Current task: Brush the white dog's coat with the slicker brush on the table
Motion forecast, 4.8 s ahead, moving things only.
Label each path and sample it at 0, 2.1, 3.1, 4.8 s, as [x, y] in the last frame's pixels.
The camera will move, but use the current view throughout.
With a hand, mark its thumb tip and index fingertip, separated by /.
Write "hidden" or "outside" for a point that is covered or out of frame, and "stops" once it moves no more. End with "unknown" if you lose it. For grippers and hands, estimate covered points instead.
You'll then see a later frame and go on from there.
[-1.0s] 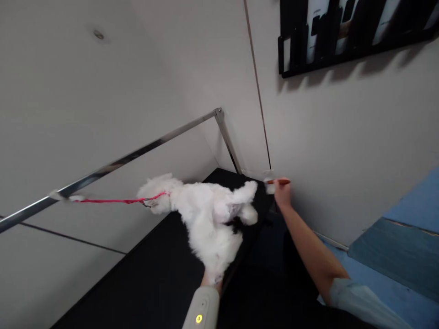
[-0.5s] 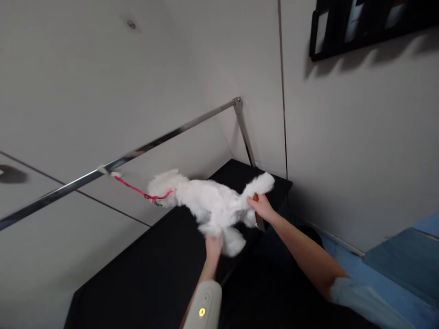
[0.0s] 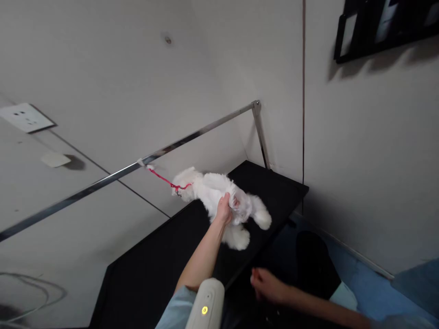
slicker brush with orange handle: [256, 279] [229, 224] [256, 229] [241, 270]
small white dog: [218, 196] hidden hidden [215, 237]
right hand: [248, 277]/[258, 285] [232, 220]/[234, 220] [248, 235]/[250, 237] [247, 260]/[249, 261]

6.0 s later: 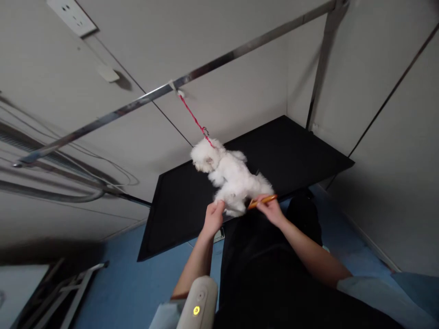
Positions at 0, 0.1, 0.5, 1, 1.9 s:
slicker brush with orange handle: [258, 203] [247, 211] [254, 175] [240, 175] [210, 195]
small white dog: [232, 177] [233, 173] [230, 165] [207, 152] [191, 174]
left hand: [226, 194]/[228, 205] [235, 184]/[229, 197] [226, 143]/[227, 150] [223, 159]/[227, 161] [208, 239]/[217, 239]
right hand: [252, 199]/[253, 201] [246, 207]/[248, 210] [250, 179]/[246, 182] [250, 166]/[252, 164] [208, 195]/[213, 193]

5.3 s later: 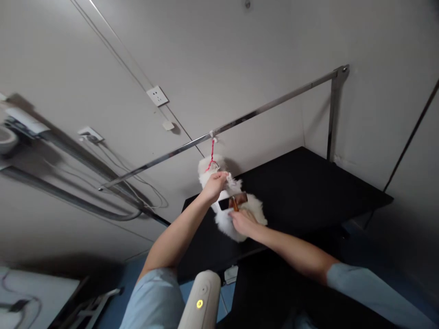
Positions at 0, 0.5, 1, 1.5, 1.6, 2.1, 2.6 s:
slicker brush with orange handle: [235, 203] [235, 223] [267, 253] [283, 232] [281, 231] [263, 201] [241, 181]
small white dog: [230, 196] [229, 198] [223, 193] [227, 188] [230, 187] [243, 189] [242, 190]
pink grooming leash: [212, 154] [212, 154] [212, 154] [210, 158] [211, 159] [194, 169] [204, 176]
left hand: [231, 174]/[227, 182] [230, 176]/[228, 184] [264, 212]/[271, 213] [206, 175]/[205, 176] [209, 178]/[209, 176] [189, 190]/[194, 192] [187, 193]/[189, 195]
right hand: [235, 227]/[227, 225] [234, 229]/[231, 232] [266, 274]/[260, 261] [275, 245]/[272, 243] [275, 243]/[273, 242] [251, 212]/[253, 202] [244, 203]/[242, 197]

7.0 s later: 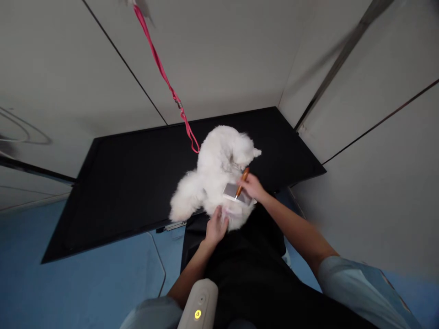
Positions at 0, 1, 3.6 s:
slicker brush with orange handle: [239, 188] [226, 176] [205, 179]
small white dog: [219, 172] [222, 174] [212, 165]
left hand: [226, 218]/[222, 207] [229, 227]/[234, 217] [176, 201]/[173, 200]
right hand: [238, 180]/[242, 180] [218, 180]/[221, 178] [203, 183]/[205, 182]

